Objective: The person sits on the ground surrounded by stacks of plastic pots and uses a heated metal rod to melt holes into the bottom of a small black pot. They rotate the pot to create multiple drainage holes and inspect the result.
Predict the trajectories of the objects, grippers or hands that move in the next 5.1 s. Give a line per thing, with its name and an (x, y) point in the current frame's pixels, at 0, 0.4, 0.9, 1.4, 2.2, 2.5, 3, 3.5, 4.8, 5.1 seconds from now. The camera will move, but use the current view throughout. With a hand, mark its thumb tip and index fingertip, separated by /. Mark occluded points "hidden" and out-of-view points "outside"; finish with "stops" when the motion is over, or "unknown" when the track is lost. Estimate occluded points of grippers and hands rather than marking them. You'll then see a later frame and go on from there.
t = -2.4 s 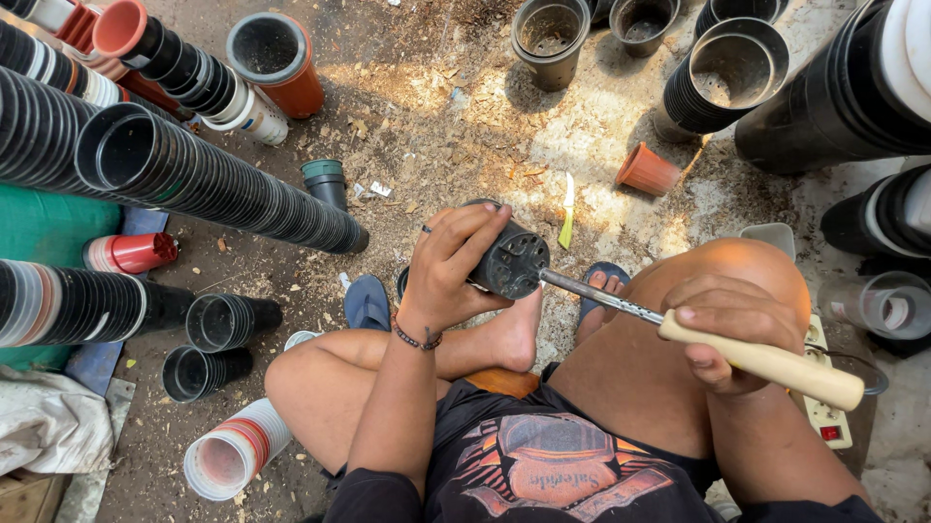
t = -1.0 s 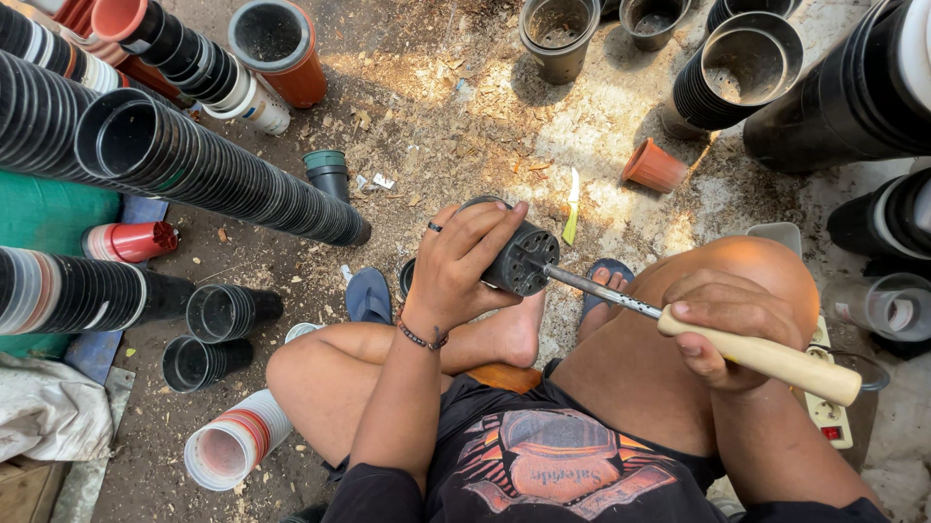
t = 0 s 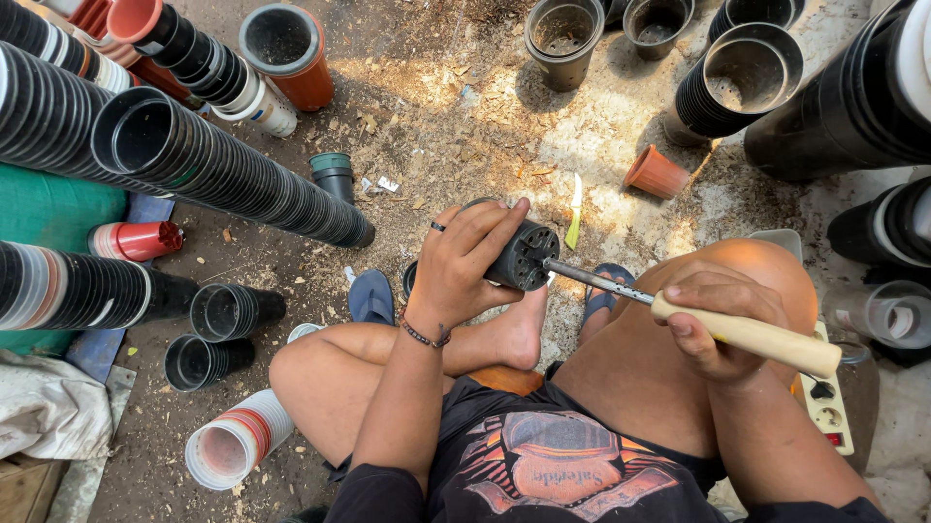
soldering iron with wooden handle: (687, 315) (685, 316) (681, 317) (679, 316) (676, 315) (674, 314) (672, 312) (676, 309) (756, 290) (713, 315)
left hand: (520, 283)/(525, 204) (521, 283)/(527, 206) (521, 282)/(531, 208) (519, 284)/(528, 207) (522, 282)/(530, 207) (522, 285)/(530, 207) (520, 284)/(530, 208) (524, 281)/(533, 209) (522, 282)/(513, 207) (522, 279)/(503, 204)
right hand: (674, 310)/(675, 293) (675, 314)/(677, 298) (666, 316)/(672, 297) (664, 322)/(670, 297) (665, 320)/(668, 293) (666, 321)/(668, 291) (666, 319)/(669, 288) (668, 321)/(668, 285) (797, 306)/(763, 270) (733, 334)/(714, 293)

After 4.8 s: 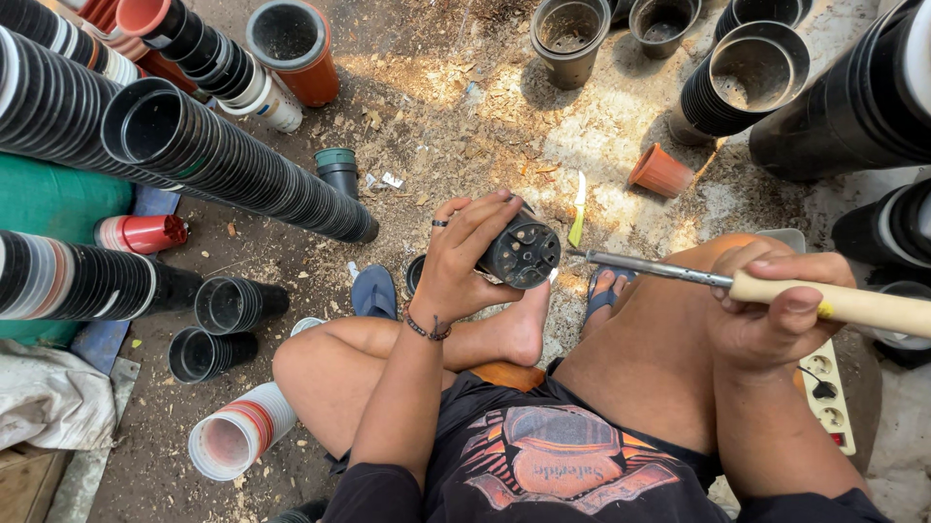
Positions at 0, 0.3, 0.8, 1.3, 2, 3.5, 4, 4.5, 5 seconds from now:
soldering iron with wooden handle: (761, 291) (717, 314) (699, 325) (706, 331) (682, 337) (675, 338) (674, 339) (669, 342) (684, 339)
right hand: (802, 306)/(768, 271) (737, 334)/(718, 293) (692, 340)/(689, 300) (705, 344)/(694, 303) (677, 352)/(666, 313) (661, 359)/(657, 316) (663, 363)/(658, 316) (653, 369)/(650, 319) (681, 367)/(669, 318)

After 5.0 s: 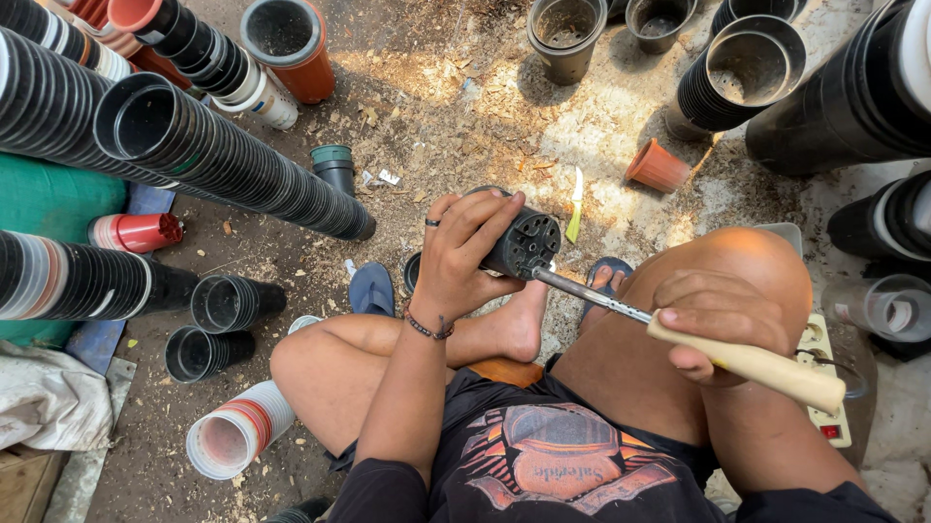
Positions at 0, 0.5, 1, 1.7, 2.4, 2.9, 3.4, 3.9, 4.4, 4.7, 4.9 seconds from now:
small black plastic pot: (518, 238) (523, 239) (522, 241) (521, 242) (520, 241) (516, 242) (504, 253) (524, 257) (561, 241) (509, 206) (489, 204)
soldering iron with wooden handle: (684, 336) (674, 339) (677, 335) (693, 332) (678, 335) (681, 326) (712, 258) (670, 221) (626, 202) (643, 192) (674, 182)
left hand: (522, 270)/(522, 201) (533, 269)/(532, 202) (527, 275)/(530, 206) (531, 271)/(531, 208) (532, 270)/(532, 208) (520, 273)/(520, 203) (509, 289)/(493, 205) (513, 288)/(498, 204) (529, 259)/(532, 196) (465, 211)/(515, 191) (440, 203)/(493, 183)
right hand: (681, 364)/(668, 315) (658, 370)/(654, 314) (668, 363)/(662, 315) (694, 357)/(680, 308) (668, 365)/(661, 314) (673, 354)/(668, 304) (739, 285)/(726, 249) (680, 243)/(679, 214) (623, 216)/(626, 185) (639, 212)/(646, 179) (678, 197)/(682, 171)

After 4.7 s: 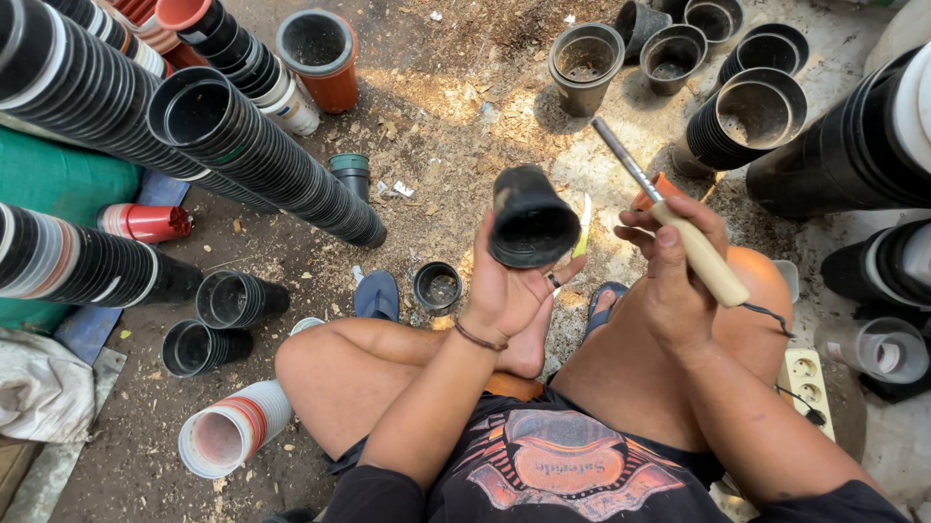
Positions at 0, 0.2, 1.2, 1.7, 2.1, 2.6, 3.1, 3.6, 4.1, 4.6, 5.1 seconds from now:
small black plastic pot: (531, 219) (512, 215) hidden hidden hidden hidden (166, 107) stops
soldering iron with wooden handle: (671, 215) (701, 208) (706, 145) (689, 112) (687, 106) (728, 173) (717, 226) (648, 260) (641, 258) (666, 232) (804, 153)
nested black, orange and white pots: (438, 288) (438, 288) (438, 288) (438, 288) (438, 288) (433, 277) (439, 257) (508, 217) (532, 207) (506, 183) (439, 234)
left hand: (492, 219)/(541, 204) (467, 209)/(520, 195) unknown
right hand: (667, 233)/(674, 203) (705, 223)/(708, 198) (752, 216)/(728, 212) (761, 222)/(737, 220) (765, 223)/(743, 224) (802, 241)/(762, 238) (747, 240)/(731, 223) (656, 276)/(650, 247) (639, 276)/(637, 247) (662, 252)/(665, 219) (869, 191)/(832, 183)

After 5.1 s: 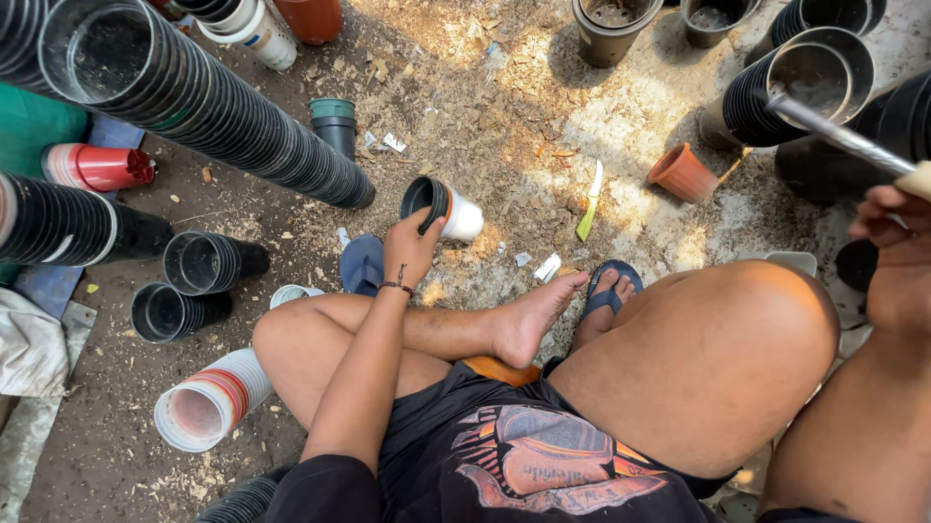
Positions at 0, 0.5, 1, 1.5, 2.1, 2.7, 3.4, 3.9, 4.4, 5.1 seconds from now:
soldering iron with wooden handle: (873, 154) (602, 218) (622, 223) (594, 234) (558, 229) (565, 221) (542, 213) (529, 211) (550, 219) (556, 226)
left hand: (443, 220)/(436, 209) (442, 234)/(437, 223) (449, 236)/(447, 226) (448, 231)/(451, 226) (446, 236)/(446, 231) (446, 234)/(446, 229) stops
right hand: outside/(897, 193) (626, 206)/(613, 209) (640, 216)/(630, 219) (613, 222)/(599, 226) (574, 220)/(562, 225) (580, 212)/(567, 216) (556, 208)/(546, 209) (545, 205)/(535, 204) (568, 209)/(557, 213) (570, 213)/(558, 220)

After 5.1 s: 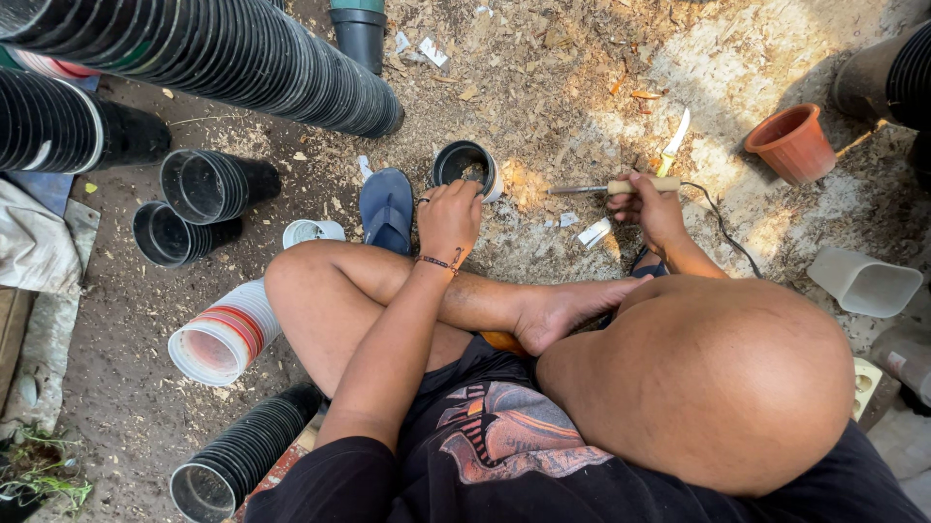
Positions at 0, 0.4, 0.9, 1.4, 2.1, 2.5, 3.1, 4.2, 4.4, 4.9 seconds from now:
soldering iron with wooden handle: (615, 187) (617, 195) (625, 193) (590, 208) (554, 223) (524, 235) (523, 224) (525, 215) stops
right hand: (636, 175)/(619, 179) (640, 181)/(624, 189) (649, 177)/(633, 186) (612, 192)/(598, 201) (569, 211)/(556, 219) (543, 227)/(529, 226) (541, 215)/(528, 216) (545, 202)/(532, 210) stops

